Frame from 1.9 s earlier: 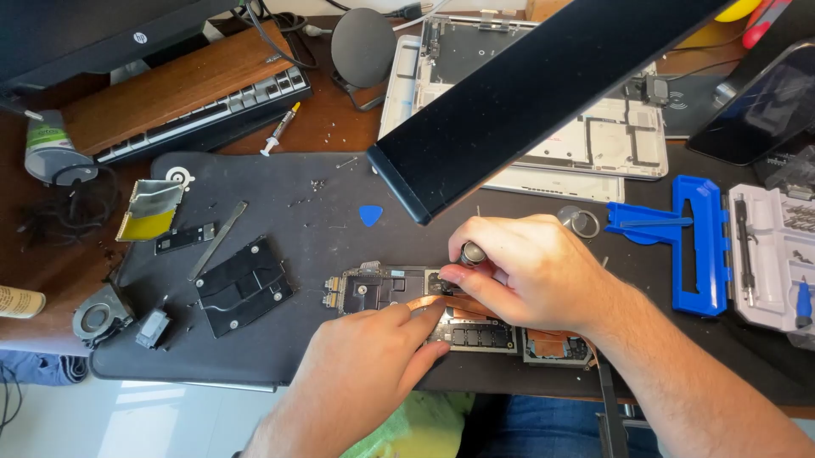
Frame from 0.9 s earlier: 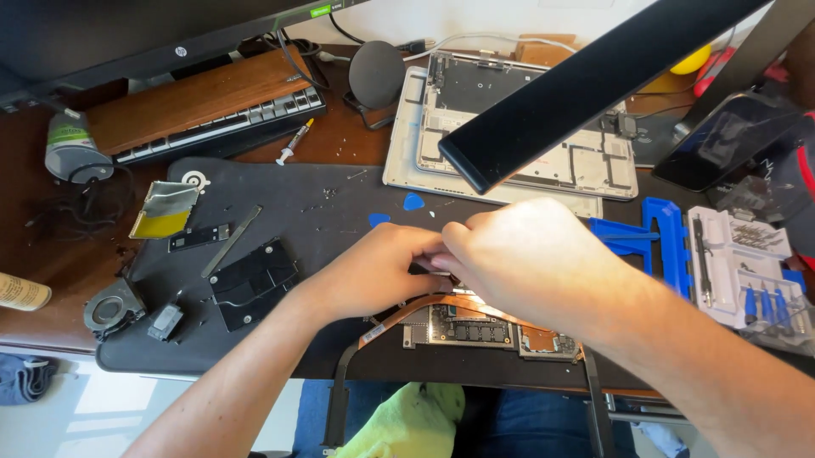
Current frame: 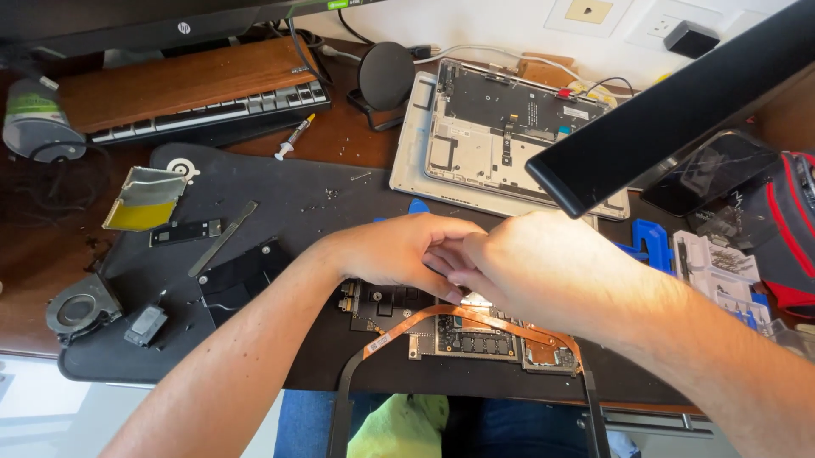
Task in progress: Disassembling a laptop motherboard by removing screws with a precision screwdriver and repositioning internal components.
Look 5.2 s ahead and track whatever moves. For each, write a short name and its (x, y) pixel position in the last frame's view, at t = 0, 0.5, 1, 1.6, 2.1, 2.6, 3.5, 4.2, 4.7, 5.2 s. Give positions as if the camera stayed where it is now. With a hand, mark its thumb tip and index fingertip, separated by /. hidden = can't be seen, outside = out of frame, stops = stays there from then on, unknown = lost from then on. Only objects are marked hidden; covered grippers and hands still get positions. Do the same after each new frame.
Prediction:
black precision screwdriver with red ring: (458, 282) (472, 277) (473, 281) (473, 285) (471, 286) (468, 286) (693, 298) (691, 315) stops
left hand: (459, 310)/(488, 278) (466, 296)/(501, 239) (467, 301)/(512, 224) (466, 309)/(507, 229) (466, 310)/(509, 241) (463, 305)/(505, 251) (483, 256)/(496, 250) (570, 261)/(566, 265) (569, 256)/(563, 258) (568, 260)/(568, 258)
right hand: (471, 274)/(489, 265) (473, 285)/(481, 270) (480, 273)/(494, 267) (490, 287)/(484, 273) (477, 289)/(480, 276) (481, 290)/(482, 280) (717, 300)/(709, 292) (707, 319)/(699, 312) stops

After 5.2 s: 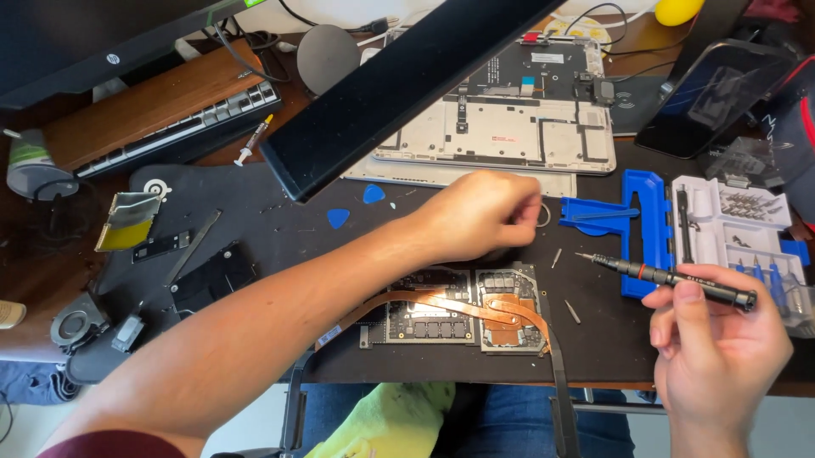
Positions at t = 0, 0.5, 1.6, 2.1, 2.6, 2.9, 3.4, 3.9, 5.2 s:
black precision screwdriver with red ring: (669, 279) (668, 285) (550, 438) (551, 438) (556, 424) (560, 416) (556, 410) (557, 402) (513, 320)
left hand: (520, 228)/(518, 225) (363, 290)/(363, 271) (423, 393)/(411, 347) (425, 393)/(413, 347) (419, 383)/(415, 373) (423, 385)/(414, 373) (423, 378)/(407, 357) (421, 373)/(405, 340) (442, 364)/(426, 311)
right hand: (687, 275)/(686, 272) (686, 290)/(692, 279) outside/(568, 426) outside/(561, 425) unknown

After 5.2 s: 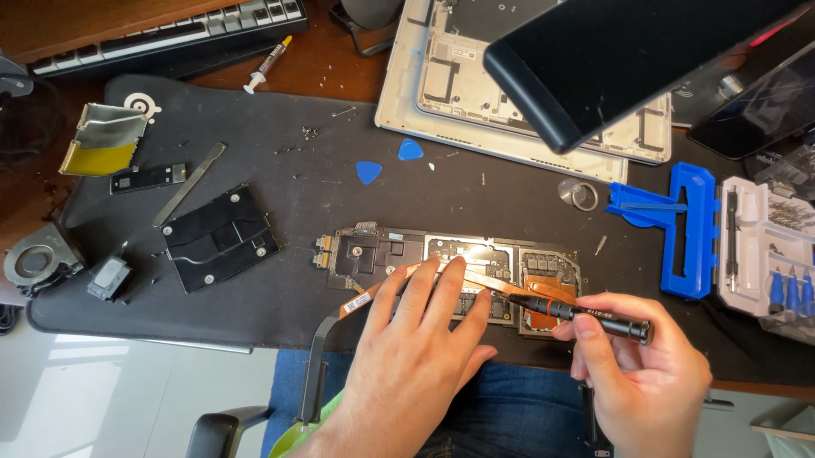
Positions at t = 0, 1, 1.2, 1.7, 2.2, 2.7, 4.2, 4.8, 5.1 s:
black precision screwdriver with red ring: (576, 314) (542, 269) (516, 286) (522, 280) (507, 294) (512, 290) (522, 285) (517, 287) (516, 289)
left hand: (489, 352)/(482, 295) (493, 339)/(493, 289) (506, 323)/(516, 283) (505, 296)/(508, 267) (450, 142)/(449, 156) (415, 110)/(404, 141) (416, 112)/(402, 146) stops
right hand: (582, 317)/(583, 306) (489, 267)/(582, 305) (495, 251)/(588, 294) (518, 294)/(530, 273) (503, 292)/(553, 281) (513, 285)/(566, 273) (508, 301)/(567, 287) (516, 306)/(555, 284) (518, 302)/(558, 283)

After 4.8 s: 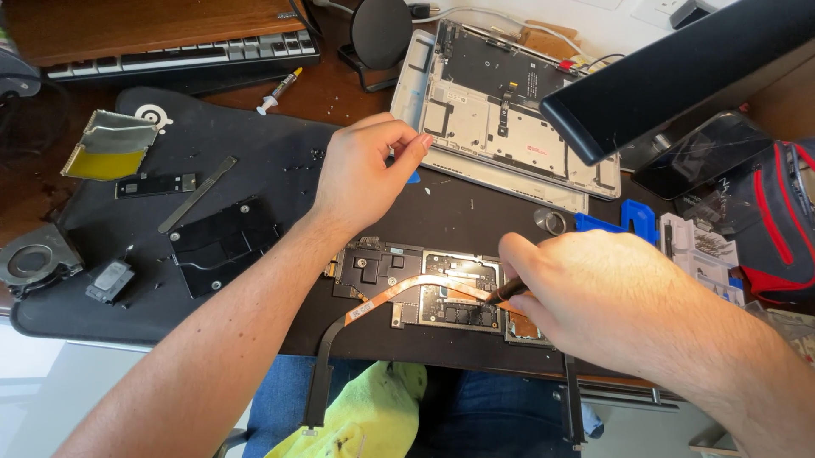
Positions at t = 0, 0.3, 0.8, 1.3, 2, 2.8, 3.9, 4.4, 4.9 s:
black precision screwdriver with red ring: (512, 289) (511, 290) (510, 289) (596, 249) (625, 264) (575, 166) hidden hidden hidden
left hand: (426, 139)/(412, 166) (425, 138)/(412, 167) (425, 139)/(411, 166) (426, 136)/(408, 166) (419, 145)/(394, 173) (460, 208)/(473, 170) (452, 179)/(455, 170) (458, 179)/(455, 168) (455, 183)/(443, 165)
right hand: (511, 305)/(544, 285) (513, 301)/(546, 285) (511, 303)/(540, 285) (591, 272)/(588, 250) (634, 268)/(630, 262) (556, 163)/(546, 164) (534, 168)/(525, 153) stops

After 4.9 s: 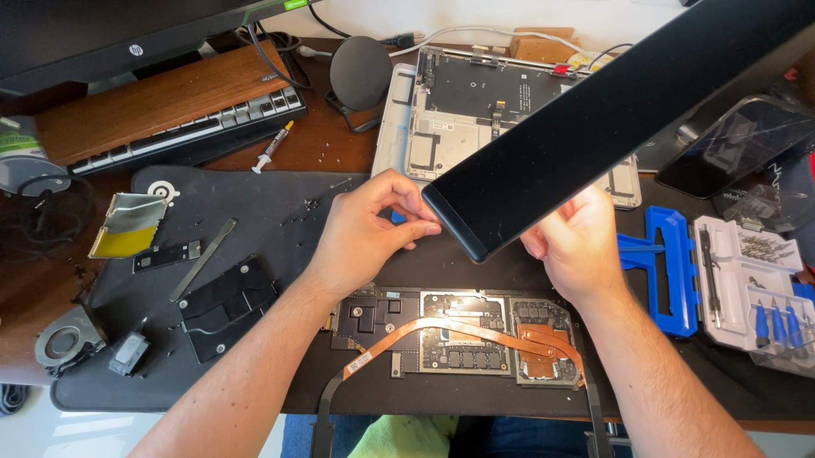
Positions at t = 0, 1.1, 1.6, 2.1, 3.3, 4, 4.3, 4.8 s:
black precision screwdriver with red ring: hidden hidden hidden hidden (525, 371) (412, 321) (385, 324) (384, 323)
left hand: (437, 230)/(421, 213) (437, 227)/(414, 208) (436, 229)/(415, 211) (438, 231)/(417, 212) (355, 399)/(348, 362) (357, 397)/(342, 364) stops
right hand: (529, 201)/(518, 179) (523, 198)/(511, 194) (523, 200)/(511, 188) (519, 204)/(510, 191) (532, 364)/(528, 354) (410, 327)/(411, 314) (392, 325)/(389, 312) (387, 326)/(386, 314)

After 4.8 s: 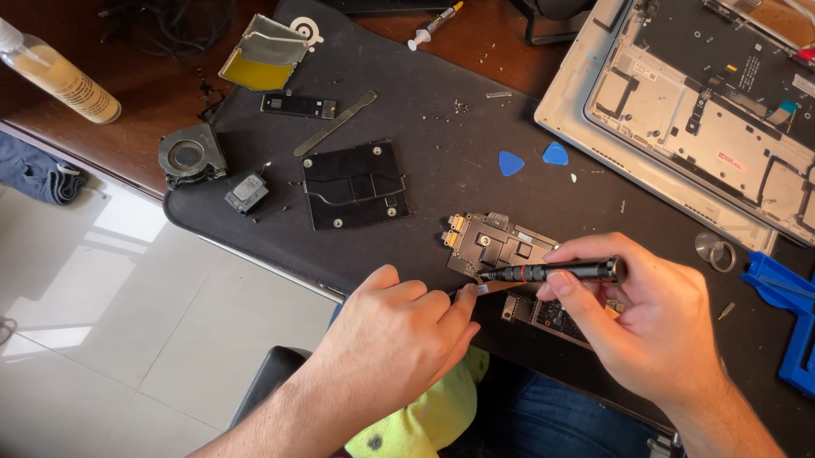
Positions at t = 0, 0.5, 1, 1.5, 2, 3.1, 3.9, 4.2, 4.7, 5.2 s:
black precision screwdriver with red ring: (550, 271) (539, 270) (529, 257) (519, 258) (512, 257) hidden (496, 262) (499, 257) (507, 266) hidden
left hand: (476, 326)/(469, 293) (475, 320)/(462, 298) (467, 319)/(462, 289) (463, 322)/(459, 293) (463, 324)/(460, 292) (458, 324)/(460, 295) (455, 328)/(458, 296) (453, 324)/(458, 299) (429, 332)/(453, 302) (434, 332)/(453, 304)
right hand: (555, 275)/(556, 262) (531, 278)/(531, 263) (529, 277)/(515, 266) (515, 263)/(517, 261) (494, 269)/(521, 256) (478, 257)/(549, 257) (504, 282)/(485, 266) (507, 276)/(500, 262) (530, 279)/(507, 266) (491, 278)/(553, 278)

